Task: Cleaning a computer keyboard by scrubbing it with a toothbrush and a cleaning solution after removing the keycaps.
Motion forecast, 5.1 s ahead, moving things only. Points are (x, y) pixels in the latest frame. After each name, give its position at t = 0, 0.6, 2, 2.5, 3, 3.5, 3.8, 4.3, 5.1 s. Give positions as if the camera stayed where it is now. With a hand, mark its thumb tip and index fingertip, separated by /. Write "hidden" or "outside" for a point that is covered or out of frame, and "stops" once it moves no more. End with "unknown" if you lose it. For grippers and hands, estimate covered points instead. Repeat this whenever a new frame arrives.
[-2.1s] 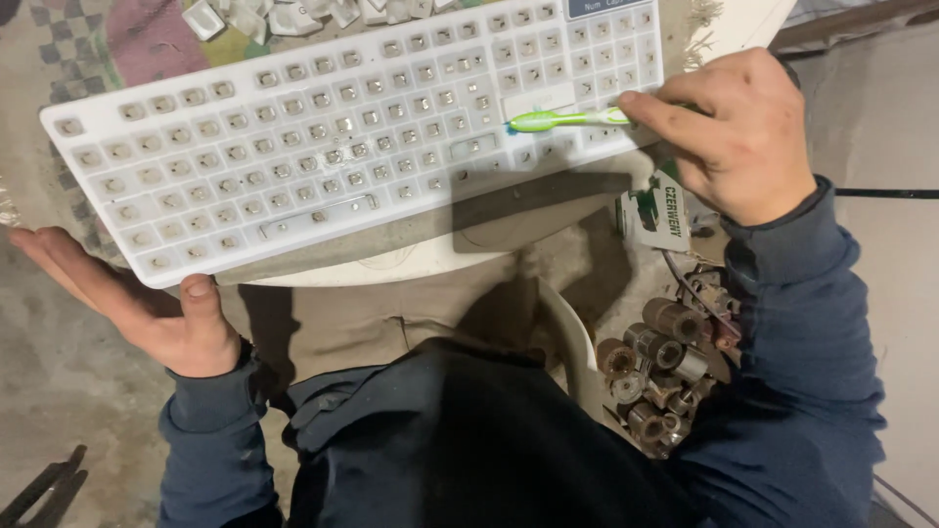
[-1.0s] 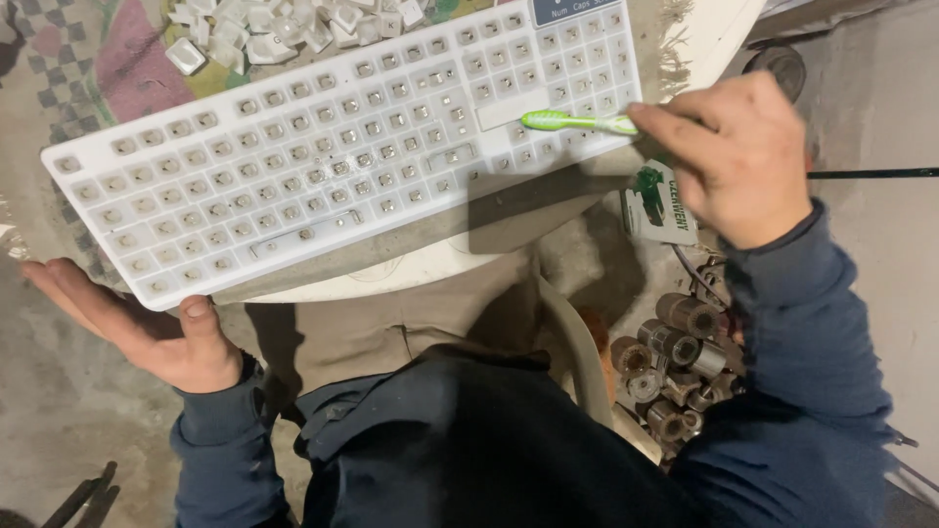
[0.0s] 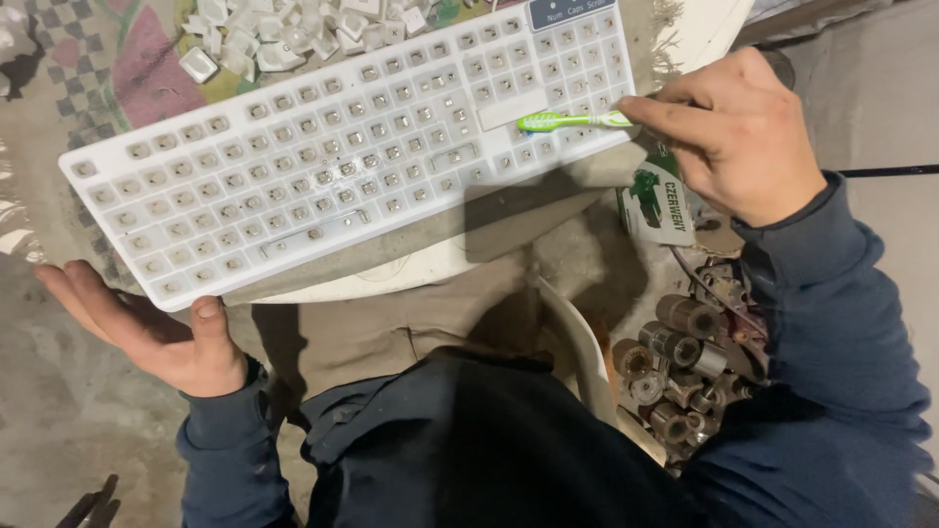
green and white toothbrush: (590, 120) (573, 113) (599, 137) (602, 137) (604, 137) (634, 119) (605, 129) (571, 115) (578, 106)
left hand: (216, 301)/(84, 268) (207, 300)/(86, 276) (207, 303)/(96, 280) (209, 302)/(98, 280) (205, 307)/(91, 289) (414, 272)/(423, 254) (541, 281)/(571, 257) (548, 289)/(557, 219) (547, 284)/(554, 220)
right hand: (674, 126)/(630, 103) (652, 100)/(617, 90) (678, 139)/(639, 117) (683, 142)/(645, 118) (678, 140)/(648, 119) (673, 136)/(682, 111) (641, 130)/(647, 117) (608, 105)/(625, 99) (617, 96)/(629, 90)

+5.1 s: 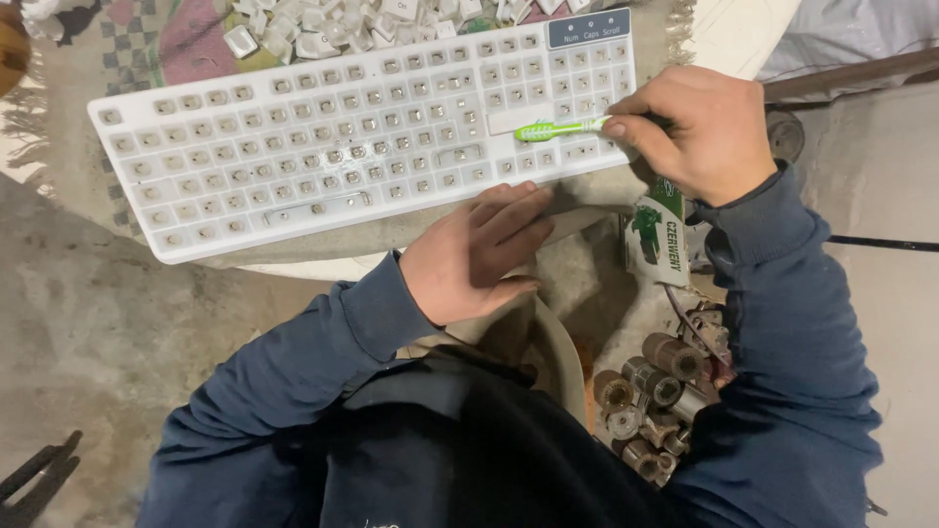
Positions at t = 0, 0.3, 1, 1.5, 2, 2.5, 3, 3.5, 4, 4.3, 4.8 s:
green and white toothbrush: (580, 126) (577, 129) (558, 133) (569, 131) (545, 119) (566, 117) (601, 110) (581, 115) (545, 119) (548, 116) (555, 131)
right hand: (617, 121)/(629, 118) (613, 123)/(626, 121) (598, 131)/(609, 123) (603, 130)/(615, 124) (585, 119)/(592, 108) (599, 119)/(608, 106) (632, 112)/(638, 99) (616, 119)/(622, 103) (582, 120)/(593, 108) (588, 117)/(595, 107) (592, 134)/(604, 123)

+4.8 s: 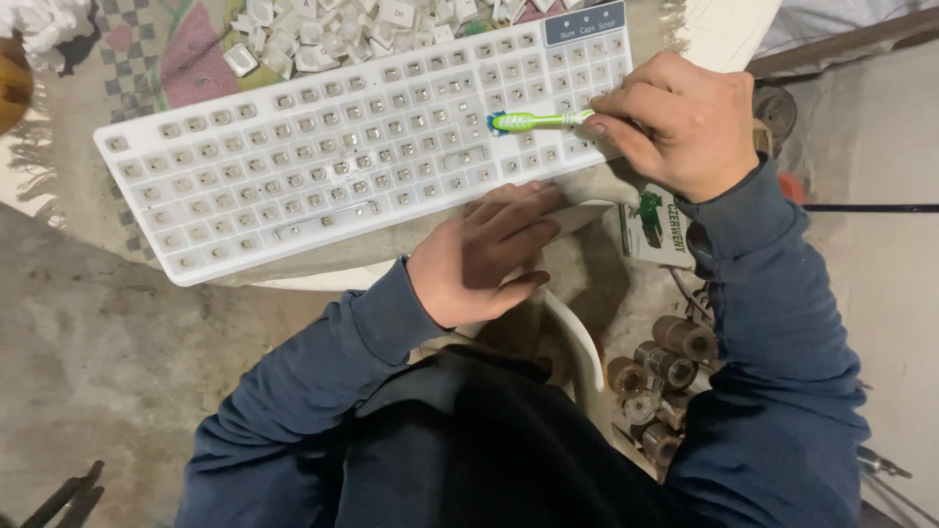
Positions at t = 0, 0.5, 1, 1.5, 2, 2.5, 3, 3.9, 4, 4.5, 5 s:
green and white toothbrush: (559, 120) (600, 114) (570, 130) (590, 167) (586, 156) (586, 155) (586, 157) (589, 153) (576, 182) (563, 193) (550, 128)
left hand: (533, 281)/(550, 232) (530, 288)/(551, 237) (528, 283)/(547, 238) (519, 282)/(539, 241) (510, 280)/(537, 236) (512, 280)/(540, 238) (518, 272)/(544, 230) (512, 284)/(540, 235) (513, 282)/(540, 233) (511, 289)/(538, 238) (505, 277)/(536, 233)
right hand: (597, 120)/(609, 108) (631, 121)/(643, 107) (609, 130)/(623, 117) (633, 197)/(630, 172) (634, 176)/(618, 152) (638, 170)/(617, 148) (633, 171)/(619, 147) (626, 176)/(620, 153) (606, 218)/(599, 190) (573, 238)/(576, 213) (561, 177)/(563, 152)

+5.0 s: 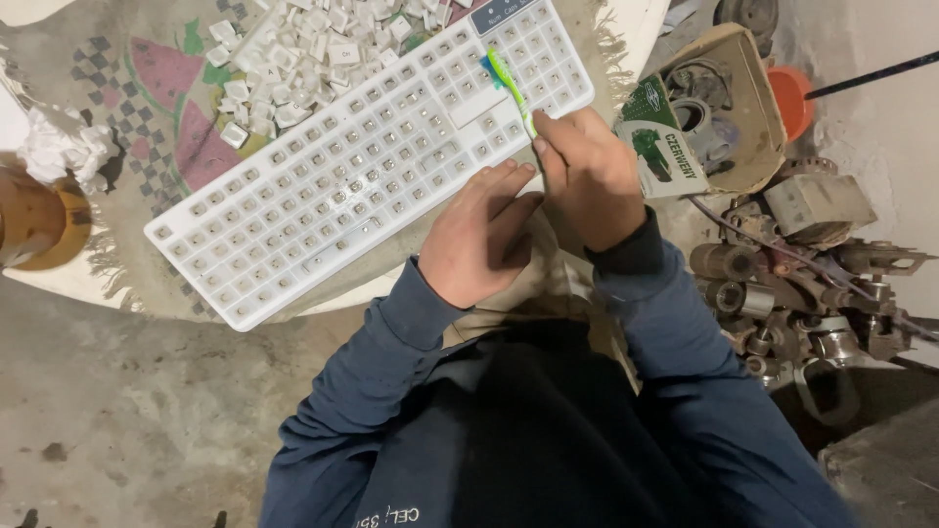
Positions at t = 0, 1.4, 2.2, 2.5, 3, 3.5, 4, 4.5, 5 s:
green and white toothbrush: (521, 104) (510, 96) (490, 59) (490, 56) (504, 77) (533, 137) (549, 160) (551, 167) (548, 145)
right hand: (543, 143)/(537, 120) (526, 129)/(521, 104) (513, 97)/(507, 71) (515, 99)/(506, 74) (528, 119)/(521, 96) (553, 174)/(548, 149) (568, 196)/(564, 167) (568, 207)/(569, 177) (587, 172)/(575, 151)

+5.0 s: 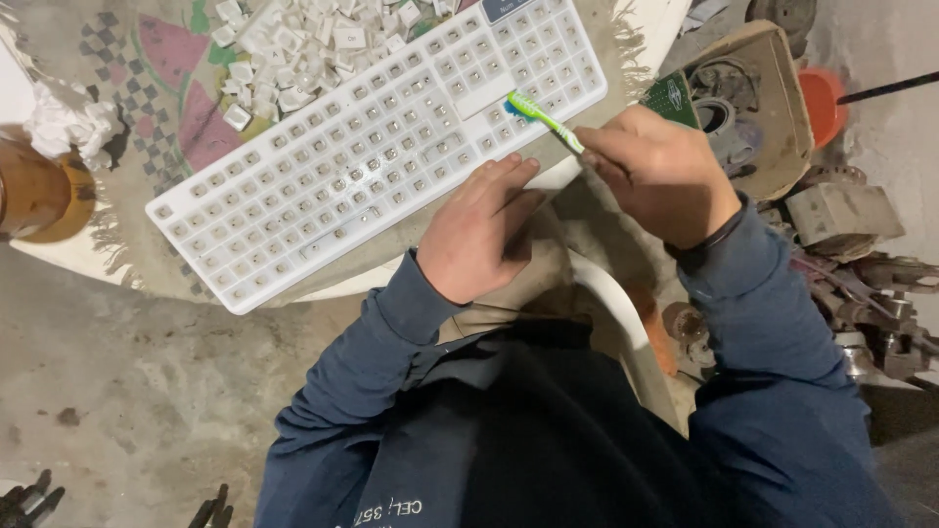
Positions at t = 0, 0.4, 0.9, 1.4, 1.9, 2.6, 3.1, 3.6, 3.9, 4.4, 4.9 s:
green and white toothbrush: (558, 129) (560, 122) (532, 88) (565, 98) (541, 113) (566, 170) (507, 81) outside outside outside outside
crumpled white tissue: (73, 123) (73, 123) (73, 123) (73, 123) (73, 123) (73, 123) (73, 123) (247, 131) (375, 137) (429, 131) (473, 127)
left hand: (521, 244)/(542, 195) (529, 231)/(543, 189) (526, 225)/(545, 190) (528, 226)/(548, 189) (530, 231)/(548, 189) (526, 261)/(515, 207) (218, 314)/(181, 290) (113, 166)/(117, 166) (348, 143)/(339, 121) (509, 97)/(516, 87) (452, 133)/(449, 128)
right hand: (598, 159)/(586, 136) (610, 148)/(584, 118) (592, 74)/(558, 61) (629, 88)/(583, 68) (618, 102)/(569, 82) (573, 195)/(558, 164) (526, 131)/(531, 96) outside outside outside outside

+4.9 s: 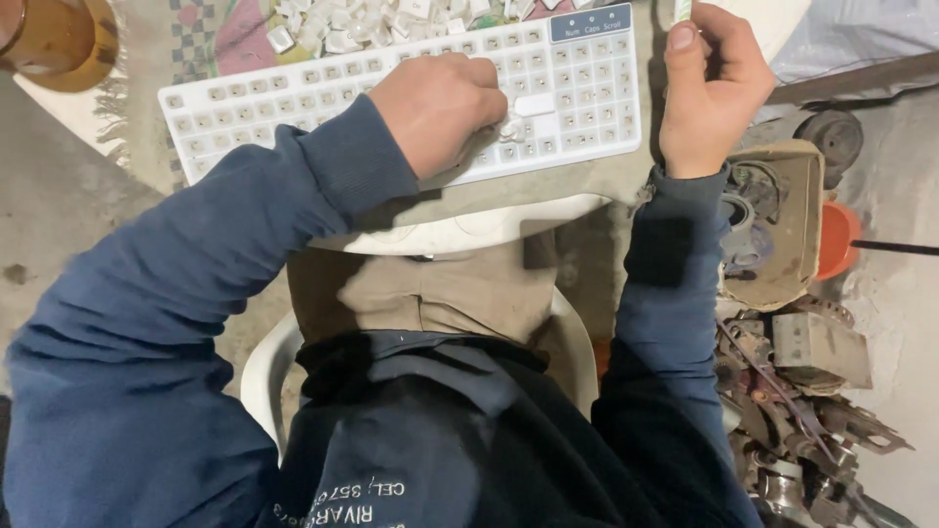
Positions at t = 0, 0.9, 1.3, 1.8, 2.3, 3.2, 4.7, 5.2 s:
green and white toothbrush: (682, 10) outside outside (656, 18) hidden hidden hidden hidden
crumpled white tissue: (509, 131) (526, 11) (370, 276) (521, 158) (523, 139) (527, 156) (504, 81) hidden
left hand: (487, 129)/(486, 124) (466, 51)/(484, 22) (336, 283)/(355, 272) (477, 176)/(490, 161) (484, 153)/(487, 144) (504, 135)/(503, 130) (473, 94)/(475, 82) (528, 159)/(523, 148)
right hand: (681, 32)/(690, 18) (663, 29)/(667, 15) (655, 38)/(662, 24) (660, 33)/(668, 17) (651, 37)/(654, 36) (638, 44)/(643, 42) (618, 43)/(628, 47) (614, 43)/(628, 58)

